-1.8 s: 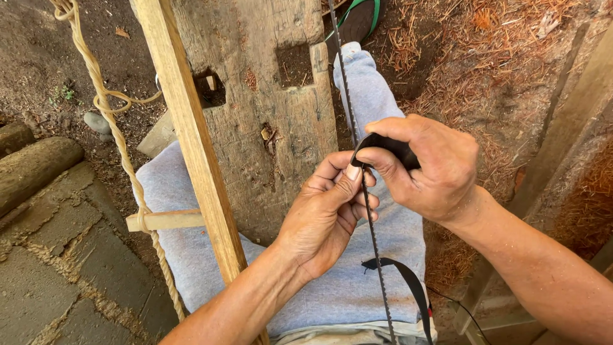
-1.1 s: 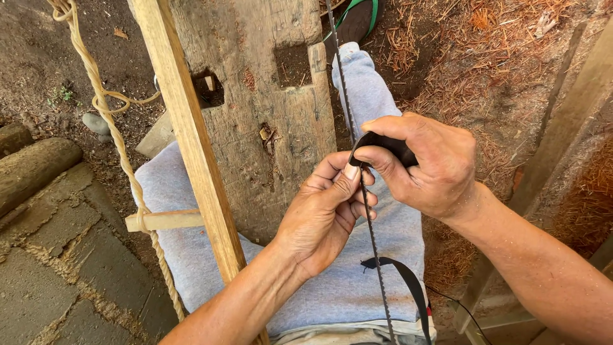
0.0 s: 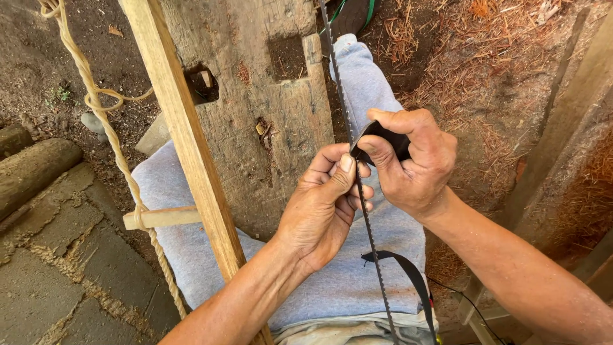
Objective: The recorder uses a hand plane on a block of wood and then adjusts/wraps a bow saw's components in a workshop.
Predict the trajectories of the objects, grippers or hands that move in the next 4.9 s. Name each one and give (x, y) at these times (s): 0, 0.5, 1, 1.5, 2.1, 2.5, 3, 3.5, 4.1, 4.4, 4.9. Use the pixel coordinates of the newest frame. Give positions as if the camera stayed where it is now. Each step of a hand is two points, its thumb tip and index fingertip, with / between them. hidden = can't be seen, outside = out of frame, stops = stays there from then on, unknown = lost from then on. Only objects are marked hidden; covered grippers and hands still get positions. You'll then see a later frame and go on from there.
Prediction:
black metal saw-setting plate: (385, 138) (386, 141) (413, 111) (421, 113) (388, 121) (380, 124) (368, 125) (351, 131) (328, 147) (333, 146) (349, 128)
wooden bow saw with twisted cord: (193, 155) (195, 158) (195, 157) (203, 154) (196, 157) (193, 158) (191, 157) (185, 155) (184, 154) (186, 153) (181, 161)
left hand: (347, 160)/(354, 154) (346, 157)/(354, 153) (344, 156)/(359, 156) (355, 161)/(365, 161) (346, 146)/(360, 149) (347, 147)/(364, 144) (349, 149)/(362, 146) (344, 154)/(357, 146) (347, 154)/(363, 165) (349, 154)/(362, 166) (336, 156)/(359, 157)
right hand: (362, 140)/(378, 119) (364, 137)/(382, 116) (399, 116)/(413, 92) (407, 116)/(416, 100) (361, 126)/(370, 96) (355, 127)/(357, 100) (346, 132)/(342, 104) (339, 135)/(332, 115) (323, 144)/(321, 121) (331, 148)/(335, 125) (324, 141)/(326, 114)

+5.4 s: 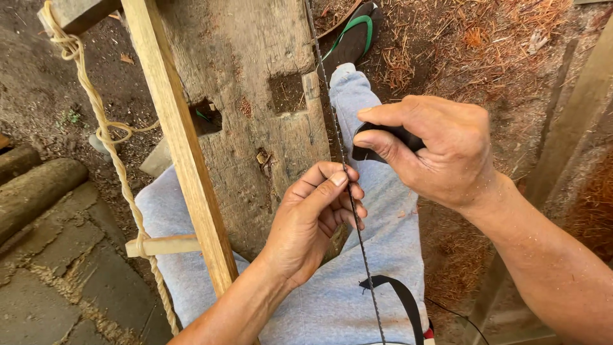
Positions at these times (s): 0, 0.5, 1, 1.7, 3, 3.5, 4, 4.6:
black metal saw-setting plate: (389, 137) (386, 131) (377, 129) (367, 130) (368, 127) (394, 114) (386, 108) (384, 104)
left hand: (337, 174)/(352, 178) (340, 172)/(354, 178) (336, 157)/(348, 157) (336, 159)/(348, 155) (333, 152)/(342, 150) (336, 153)/(350, 149) stops
right hand: (356, 138)/(367, 116) (357, 135)/(367, 118) (353, 129)/(357, 117) (341, 131)/(344, 120) (343, 123)/(358, 118) (376, 104)/(388, 101) (371, 114)/(369, 93) (370, 106)/(370, 89)

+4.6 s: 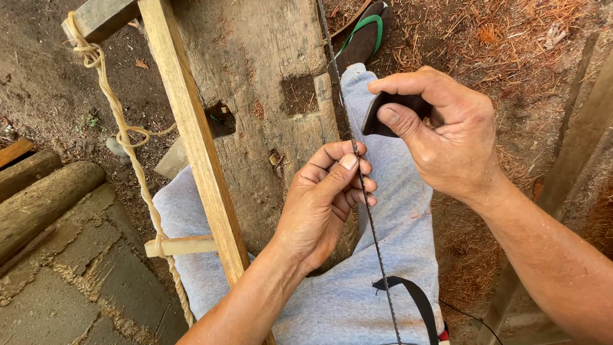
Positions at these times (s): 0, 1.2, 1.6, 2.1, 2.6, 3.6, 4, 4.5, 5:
black metal saw-setting plate: (395, 107) (359, 121) (356, 120) (352, 121) (330, 134) (320, 135) (320, 134) (365, 111) (376, 114)
wooden bow saw with twisted cord: (207, 177) (203, 175) (199, 175) (198, 176) (193, 176) (190, 176) (188, 177) (200, 178) (205, 177)
left hand: (348, 155)/(360, 151) (346, 146)/(357, 145) (341, 146)/(355, 144) (339, 145)/(354, 142) (337, 148)/(357, 150) (337, 146)/(352, 158) (334, 150)/(352, 156) (334, 153)/(349, 149) (332, 145)/(351, 148)
right hand: (380, 110)/(380, 92) (343, 117)/(334, 95) (338, 110)/(336, 95) (333, 113)/(330, 96) (323, 123)/(321, 109) (313, 131)/(326, 115) (313, 129)/(319, 113) (336, 106)/(341, 86) (347, 110)/(353, 90)

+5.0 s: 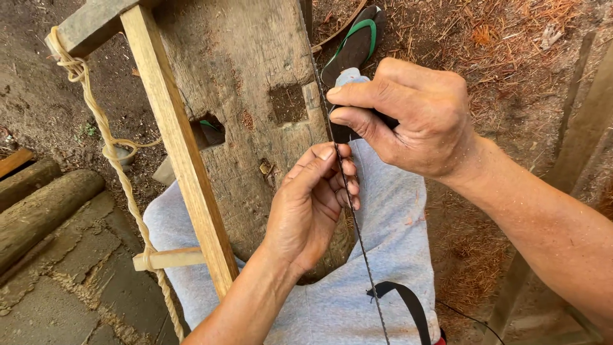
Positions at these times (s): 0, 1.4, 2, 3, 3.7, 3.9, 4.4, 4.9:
black metal saw-setting plate: (364, 120) (364, 102) (361, 102) (362, 109) (361, 103) (368, 97) (379, 96) (375, 90)
left hand: (323, 150)/(342, 153) (326, 144)/(339, 141) (328, 132)/(338, 136) (329, 130)/(335, 130) (328, 127)/(336, 131) (331, 130)/(340, 131) stops
right hand: (335, 115)/(339, 95) (333, 112)/(342, 82) (331, 111)/(340, 82) (337, 106)/(354, 97) (335, 103)/(352, 87) (339, 100)/(356, 88) (350, 98)/(367, 79) (346, 93)/(364, 76)

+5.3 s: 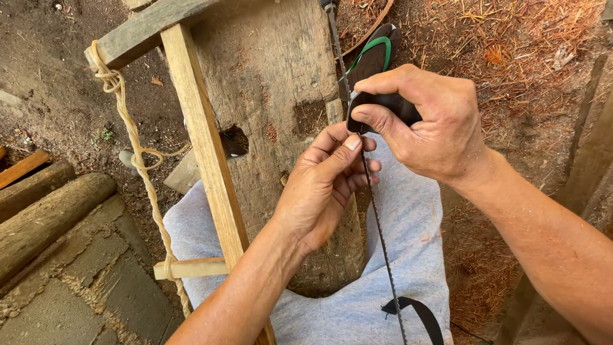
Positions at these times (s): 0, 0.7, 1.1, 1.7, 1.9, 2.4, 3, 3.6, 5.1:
black metal saw-setting plate: (384, 107) (363, 106) (352, 114) (329, 131) (329, 130) (328, 128) (371, 99) (374, 93) (377, 97)
wooden bow saw with twisted cord: (217, 196) (209, 196) (208, 196) (202, 195) (203, 195) (201, 192) (208, 198) (211, 199) (218, 197)
left hand: (350, 137)/(363, 131) (347, 135)/(361, 126) (347, 137)/(358, 133) (345, 140)/(361, 147) (346, 140)/(361, 147) (342, 138)/(359, 143) (337, 141)/(348, 141) (343, 138)/(350, 143) (342, 121)/(348, 118)
right hand: (355, 109)/(367, 90) (337, 108)/(341, 89) (327, 114)/(332, 98) (318, 127)/(333, 109) (320, 128)/(338, 110) (317, 125)/(336, 105) (338, 100)/(350, 79) (340, 98)/(356, 78) (348, 91)/(365, 83)

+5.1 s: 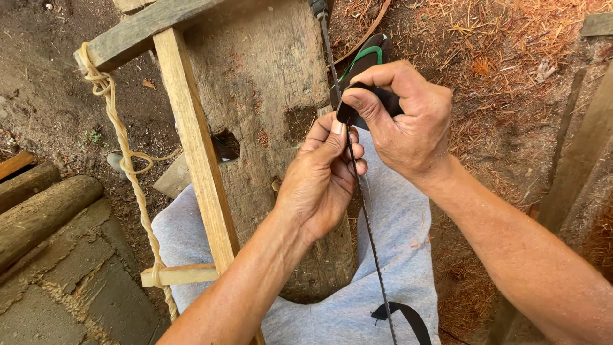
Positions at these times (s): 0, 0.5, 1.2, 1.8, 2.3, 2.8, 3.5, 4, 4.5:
black metal saw-setting plate: (372, 102) (372, 107) (394, 88) (401, 87) (389, 81) (370, 78) (354, 81) (335, 87) (322, 97)
wooden bow saw with twisted cord: (211, 199) (213, 198) (214, 195) (212, 194) (213, 198) (211, 200) (208, 199) (201, 196) (193, 191)
left hand: (337, 124)/(342, 122) (337, 120)/(343, 118) (339, 116)/(350, 116) (342, 114)/(352, 122) (338, 107)/(349, 109) (338, 108)/(347, 109) (338, 108)/(350, 108) (335, 110)/(354, 114) (329, 113)/(347, 122)
right hand: (344, 95)/(360, 88) (357, 90)/(371, 92) (366, 82)/(383, 72) (374, 77)/(391, 69) (361, 73)/(376, 64) (340, 75)/(353, 61) (331, 81)/(339, 70) (311, 88)/(321, 65) (309, 88)/(322, 68)

